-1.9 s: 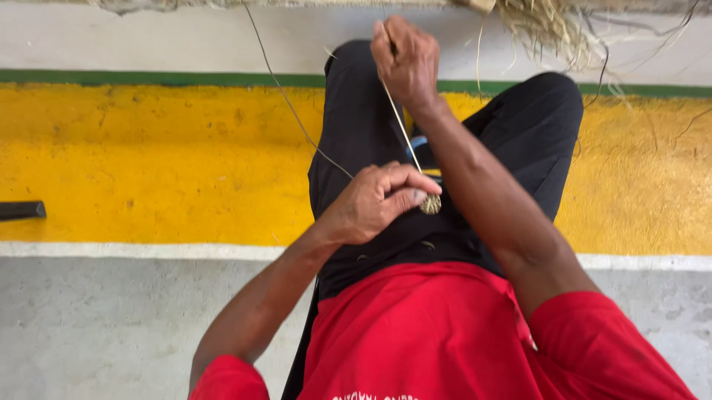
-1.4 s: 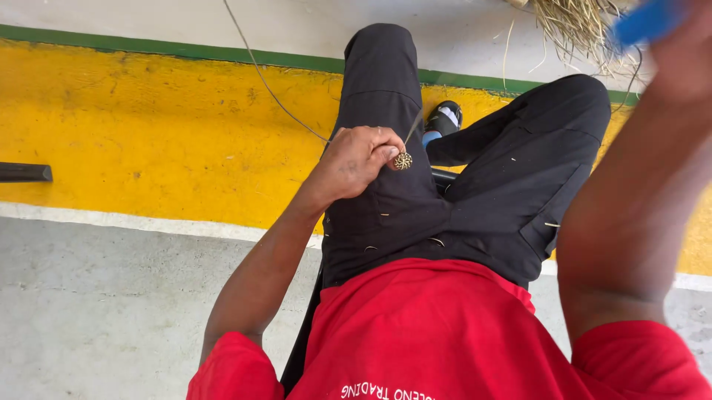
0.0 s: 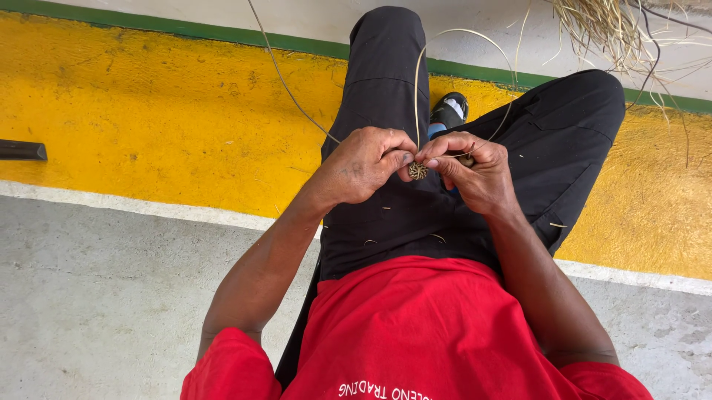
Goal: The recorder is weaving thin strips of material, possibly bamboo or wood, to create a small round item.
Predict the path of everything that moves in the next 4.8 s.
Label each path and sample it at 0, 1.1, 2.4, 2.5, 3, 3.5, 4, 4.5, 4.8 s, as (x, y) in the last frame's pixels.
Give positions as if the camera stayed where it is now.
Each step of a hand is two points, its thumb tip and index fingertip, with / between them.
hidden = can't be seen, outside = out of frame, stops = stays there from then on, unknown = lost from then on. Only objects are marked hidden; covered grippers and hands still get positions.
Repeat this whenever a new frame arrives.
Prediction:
small round woven piece: (416, 170) (426, 166) (424, 107) (421, 115) (425, 170) (446, 189) (460, 188) (419, 156) (419, 166)
thin pale weaving strip: (462, 30) (367, 75) outside (486, 17) (451, 135) (500, 205) (448, 117) (439, 82) (429, 51)
blue-handled tool: (463, 161) hidden (453, 141) (454, 139) hidden hidden hidden hidden (500, 171)
left hand: (410, 154)/(415, 160) (412, 157)/(426, 154) (410, 105)/(416, 93) (409, 115)/(414, 106) (420, 162)/(425, 156) (438, 181)/(454, 173) (453, 183)/(467, 176) (414, 156)/(420, 145) (409, 155)/(418, 149)
right hand: (430, 158)/(431, 154) (424, 133)/(421, 129) (420, 122)/(413, 119) (426, 128)/(421, 131) (445, 124)/(471, 147) (449, 79)/(449, 103) (448, 51)/(445, 80) unknown

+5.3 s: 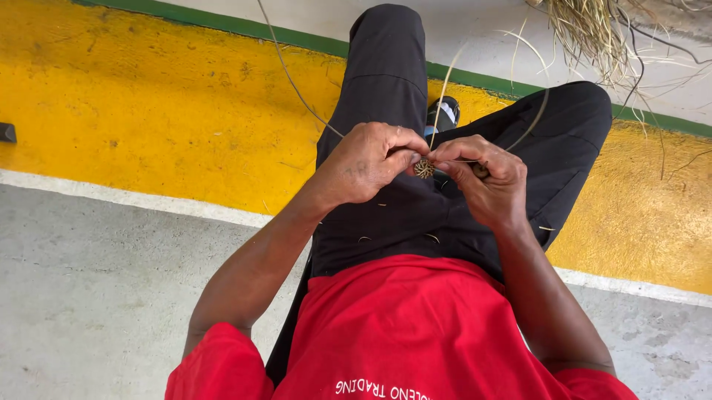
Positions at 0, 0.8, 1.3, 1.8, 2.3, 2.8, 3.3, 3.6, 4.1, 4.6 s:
small round woven piece: (423, 168) (436, 166) (419, 160) (444, 140) (445, 177) (438, 186) (448, 198) (457, 195) (444, 189) (440, 176)
thin pale weaving strip: (458, 53) (414, 106) (411, 75) (523, 86) (495, 142) (481, 190) (444, 135) (415, 36) (450, 153) (476, 35)
blue-handled tool: (478, 170) (469, 158) (467, 167) (466, 176) hidden hidden hidden hidden (542, 54) (513, 177)
left hand: (414, 155)/(428, 154) (424, 155)/(437, 149) (409, 148)/(426, 143) (431, 135)/(441, 125) (437, 170)/(442, 165) (434, 179)/(447, 168) (439, 186)/(452, 178) (446, 184)/(457, 176) (433, 173)/(441, 160) (432, 160)/(441, 160)
right hand: (438, 163)/(440, 158) (441, 152)/(434, 144) (443, 147)/(445, 135) (438, 151)/(426, 151) (458, 137)/(454, 142) (447, 166)/(464, 167) (472, 76)/(464, 109) (460, 99)/(452, 127) outside (473, 159)/(481, 147)

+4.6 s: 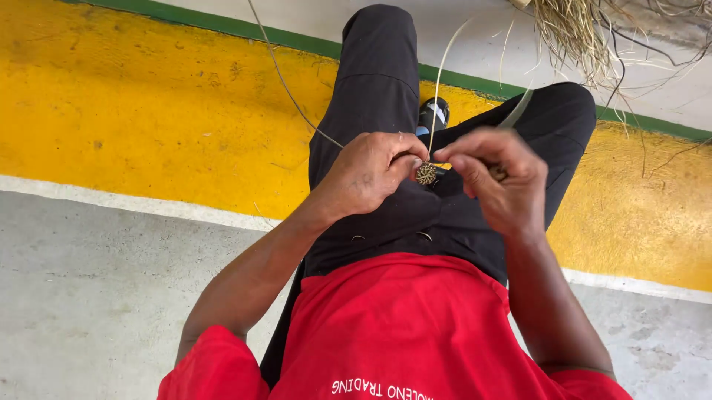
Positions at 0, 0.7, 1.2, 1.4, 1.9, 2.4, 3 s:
thin pale weaving strip: (456, 33) (501, 58) (495, 89) (492, 81) (462, 129) (352, 215) (351, 223)
blue-handled tool: (496, 172) (472, 180) hidden hidden hidden (457, 157) (464, 162)
right hand: (456, 156)/(464, 144) (435, 167)/(432, 161) (422, 172)/(423, 163) (420, 169)/(421, 162) (425, 166)/(428, 155) (432, 151)/(424, 149) (436, 157)/(428, 151)

